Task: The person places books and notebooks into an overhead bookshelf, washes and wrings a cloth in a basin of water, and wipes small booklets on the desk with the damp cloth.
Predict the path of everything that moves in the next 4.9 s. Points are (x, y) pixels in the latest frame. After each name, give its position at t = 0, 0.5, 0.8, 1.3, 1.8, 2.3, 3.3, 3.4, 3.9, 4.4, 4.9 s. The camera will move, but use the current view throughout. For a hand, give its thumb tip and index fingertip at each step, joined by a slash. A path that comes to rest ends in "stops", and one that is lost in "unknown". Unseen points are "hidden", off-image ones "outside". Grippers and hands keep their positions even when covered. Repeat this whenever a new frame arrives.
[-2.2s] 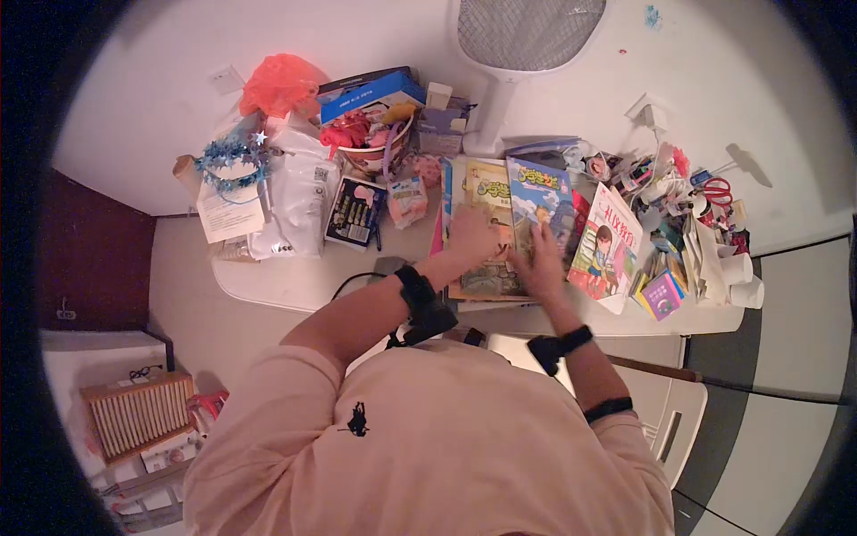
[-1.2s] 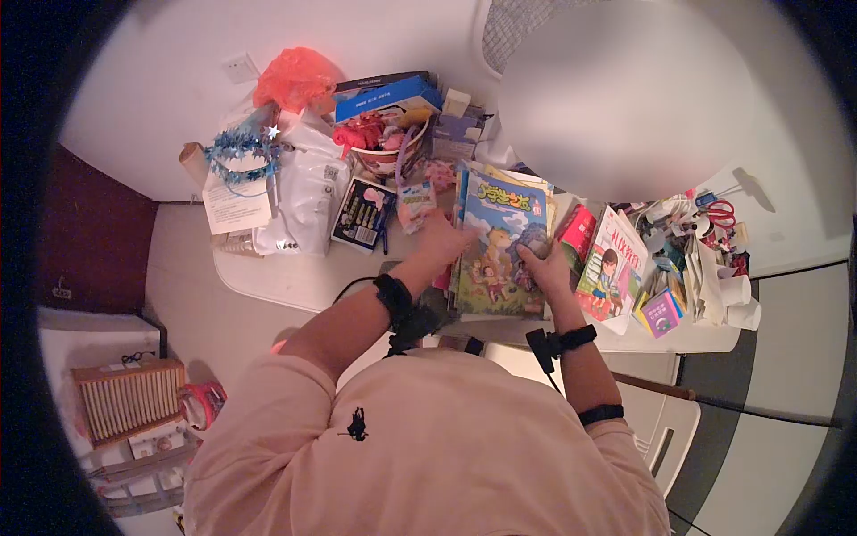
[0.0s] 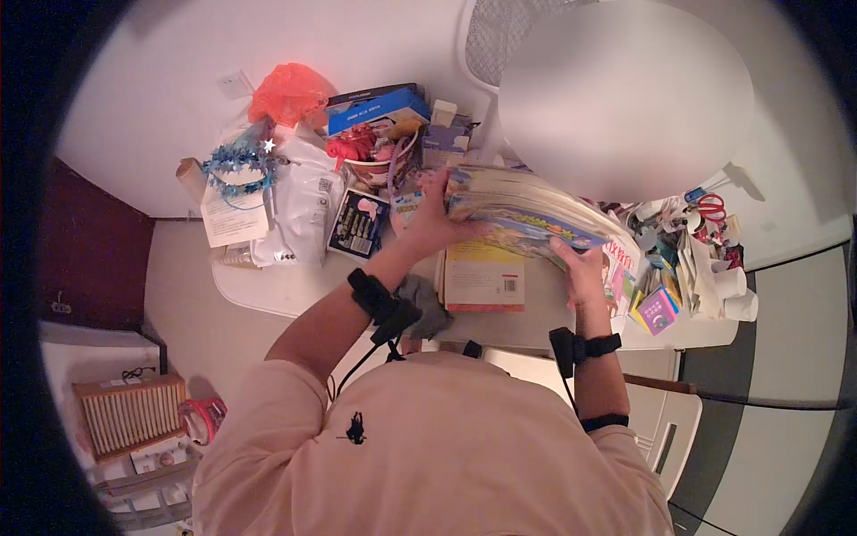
stack of picture books: (522, 214) (533, 214) (535, 218) (503, 249) (498, 257) (495, 261) (482, 260) (485, 256) (501, 252) (520, 222) (647, 162)
blue cartoon picture book: (525, 236) (529, 235) (531, 241) (508, 259) (540, 312) (513, 321) hidden hidden hidden hidden hidden
pink and white book with girl on cover: (620, 275) (620, 275) (620, 275) (622, 269) (506, 249) (498, 262) (534, 225) (537, 224) (552, 222) hidden hidden
white booklet with red corner: hidden hidden hidden (590, 283) (590, 283) (617, 268) (484, 256) (487, 252) (502, 255) (507, 267) (627, 255)
left hand: (483, 225)/(460, 171) (496, 220)/(481, 180) (501, 219)/(493, 189) (488, 212)/(480, 202) (469, 225)/(467, 212) (465, 230)/(448, 220) (459, 227)/(457, 222) (473, 235)/(466, 228) (488, 245)/(464, 218) (477, 256)/(458, 204) (535, 273)/(488, 106)
right hand: (554, 236)/(572, 212) (555, 244)/(568, 212) (568, 282)/(613, 250) (610, 286)/(625, 268) (477, 296)/(485, 270) (579, 268)/(604, 263) (494, 267)/(504, 236) (500, 262)/(512, 231) (538, 258)/(555, 236) (535, 262)/(568, 231) (624, 221)/(670, 167)

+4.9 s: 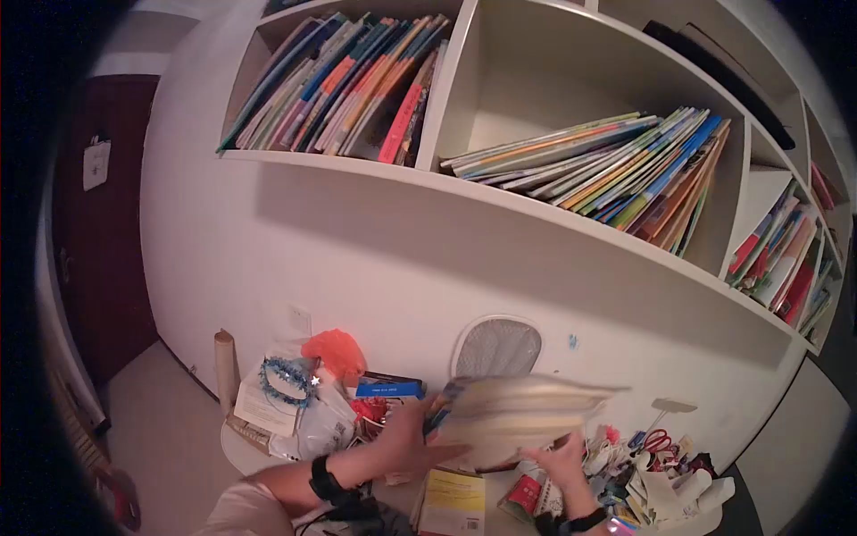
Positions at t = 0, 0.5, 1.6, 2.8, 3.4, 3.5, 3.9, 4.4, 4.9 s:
stack of picture books: (520, 415) (712, 42) (800, 130) (803, 165) (807, 169) (807, 173) (778, 147) (636, 85) (618, 101)
white booklet with red corner: (502, 445) (741, 79) (809, 148) (811, 228) (807, 223) (808, 220) (782, 201) (634, 85) (644, 112)
row of thin colorful books: (603, 172) (603, 172) (603, 172) (602, 164) (617, 168) (601, 161) (584, 163) (569, 173) (556, 181)
left hand: (465, 449)/(455, 398) (662, 88)/outside unknown
right hand: (521, 447)/(549, 418) (716, 146)/(739, 108) (844, 205)/(841, 179) (852, 263)/(846, 241) (853, 258)/(848, 237) (854, 257)/(849, 236) (836, 220)/(829, 197) (708, 83)/(700, 72) (673, 94)/(664, 84)

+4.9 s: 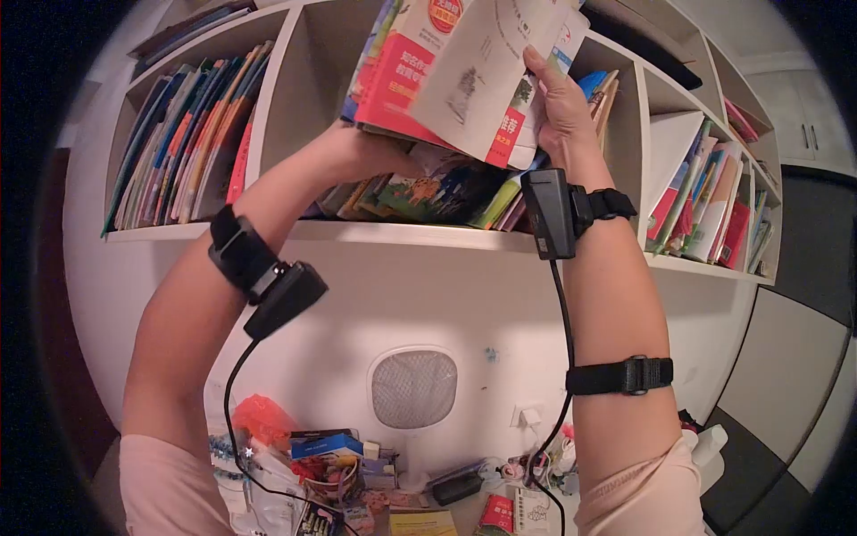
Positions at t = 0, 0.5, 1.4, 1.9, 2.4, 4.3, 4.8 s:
stack of picture books: (455, 74) (457, 70) (509, 100) (476, 83) (471, 92) hidden hidden
row of thin colorful books: (402, 190) (362, 140) stops
left hand: (433, 174)/(443, 115) (454, 127)/(384, 41) (449, 204)/(461, 108) (495, 230)/(460, 108) (490, 183)/(479, 95) unknown
right hand: (528, 46)/(520, 41) (514, 51)/(514, 44) (517, 83)/(526, 86) (479, 79)/(549, 59) (493, 77)/(554, 75) unknown

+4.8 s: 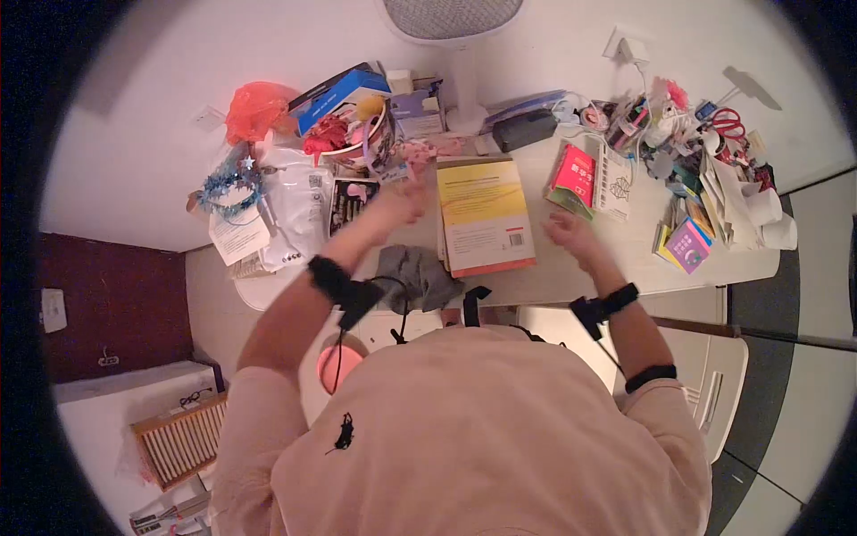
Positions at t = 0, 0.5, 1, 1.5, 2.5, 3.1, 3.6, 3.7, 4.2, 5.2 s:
thick yellow and white books: (485, 216) (474, 214) (484, 193) (503, 197) hidden hidden hidden hidden hidden hidden
left hand: (427, 192)/(428, 191) (452, 199)/(456, 197) (457, 198)/(457, 167) (484, 197)/(473, 158) unknown
right hand: (546, 220)/(551, 217) (491, 216)/(495, 216) (496, 238)/(514, 208) (506, 237)/(522, 208) unknown

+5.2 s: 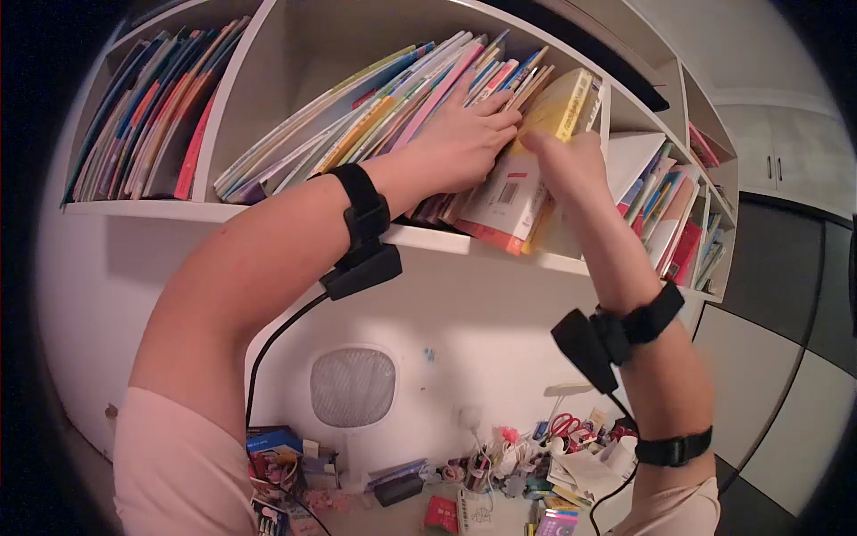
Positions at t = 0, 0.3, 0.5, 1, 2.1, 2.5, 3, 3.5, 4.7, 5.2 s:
thick yellow and white books: (532, 161) (528, 151) (530, 157) (510, 150) (516, 180) (505, 185) (509, 174) (499, 171) hidden hidden
row of thin colorful books: (341, 121) (364, 112) (371, 115) stops
left hand: (490, 141)/(510, 124) (493, 136)/(511, 119) (554, 117)/(533, 92) (551, 147)/(514, 97) (549, 132)/(536, 87) (554, 133)/(549, 75) (541, 124)/(563, 90) (523, 134)/(542, 105) (392, 490)/(403, 457) (410, 529)/(403, 521)
right hand: (532, 129)/(567, 138) (517, 121)/(565, 131) (556, 121)/(557, 127) (561, 116)/(534, 104) (561, 159)/(550, 139) (504, 183)/(538, 148) (495, 187)/(541, 145) (474, 192)/(516, 136) (502, 476)/(503, 466) (470, 517)/(493, 518)

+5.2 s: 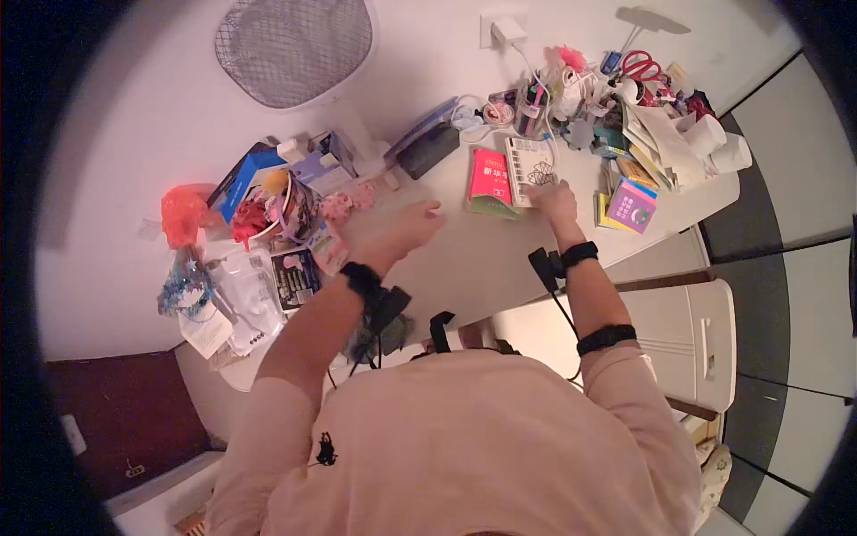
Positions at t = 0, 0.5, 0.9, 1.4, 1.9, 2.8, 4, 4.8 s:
white spiral notebook: (534, 172) (504, 188) (506, 217) (510, 211) hidden hidden hidden hidden
small red and green dictionary: (490, 182) (475, 171) (472, 198) (469, 218) stops
left hand: (446, 219)/(437, 204) (481, 189)/(473, 199) (471, 205)/(465, 213) (495, 206)/(496, 201) unknown
right hand: (527, 183)/(556, 184) (509, 200)/(513, 200) (510, 230)/(508, 224) (527, 230)/(527, 210) unknown

